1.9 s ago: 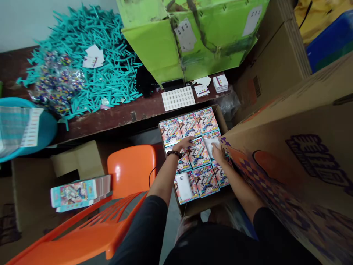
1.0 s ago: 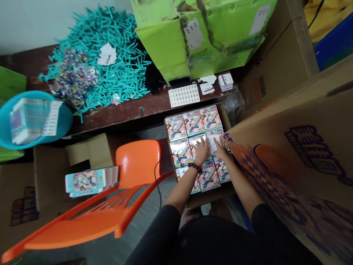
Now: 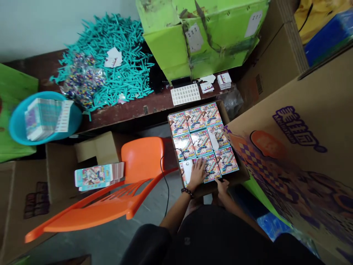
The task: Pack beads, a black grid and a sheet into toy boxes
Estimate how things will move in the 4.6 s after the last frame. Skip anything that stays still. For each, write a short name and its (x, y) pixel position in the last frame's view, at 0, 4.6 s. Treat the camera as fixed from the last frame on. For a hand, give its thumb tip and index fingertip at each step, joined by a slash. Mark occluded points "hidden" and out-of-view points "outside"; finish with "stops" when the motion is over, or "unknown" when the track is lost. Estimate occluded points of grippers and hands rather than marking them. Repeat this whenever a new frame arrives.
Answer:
open cardboard carton filled with toy boxes: (205, 147) (200, 182)
left hand: (207, 172)/(205, 160) (168, 216)/(165, 213)
right hand: (216, 176)/(219, 175) (227, 219)/(230, 217)

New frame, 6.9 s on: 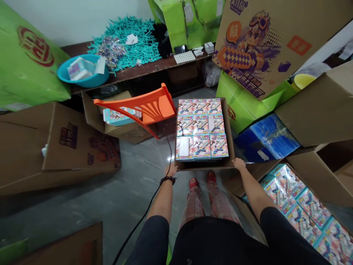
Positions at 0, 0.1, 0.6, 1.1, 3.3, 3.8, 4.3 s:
open cardboard carton filled with toy boxes: (202, 132) (203, 135) (202, 143) (202, 154) (207, 198) (213, 221) (213, 219)
right hand: (231, 162)/(234, 161) (232, 164)/(235, 164) (230, 179)/(233, 179) (231, 191)/(234, 190) (249, 247)/(252, 243) (259, 260)/(261, 253) outside/(265, 258)

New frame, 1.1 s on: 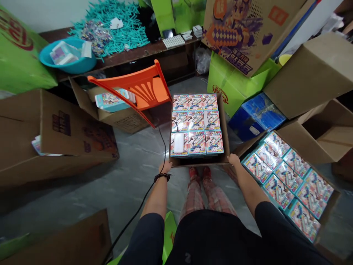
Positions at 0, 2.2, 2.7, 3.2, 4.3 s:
open cardboard carton filled with toy boxes: (197, 128) (205, 165) (211, 181) (211, 181) (231, 217)
right hand: (226, 158)/(229, 158) (243, 200)/(246, 197) (251, 208)/(253, 204) (255, 212)/(257, 207) (278, 233)/(279, 227)

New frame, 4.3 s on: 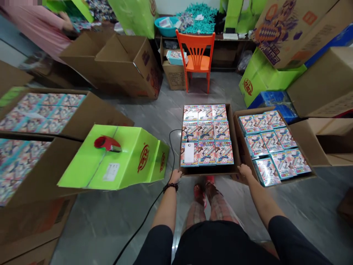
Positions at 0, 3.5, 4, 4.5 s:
open cardboard carton filled with toy boxes: (208, 138) (201, 199) (200, 207) (199, 213)
left hand: (183, 172)/(180, 174) (159, 236)/(155, 234) (155, 247)/(151, 246) (152, 253)/(149, 251)
right hand: (236, 168)/(240, 168) (228, 256)/(232, 257) unknown

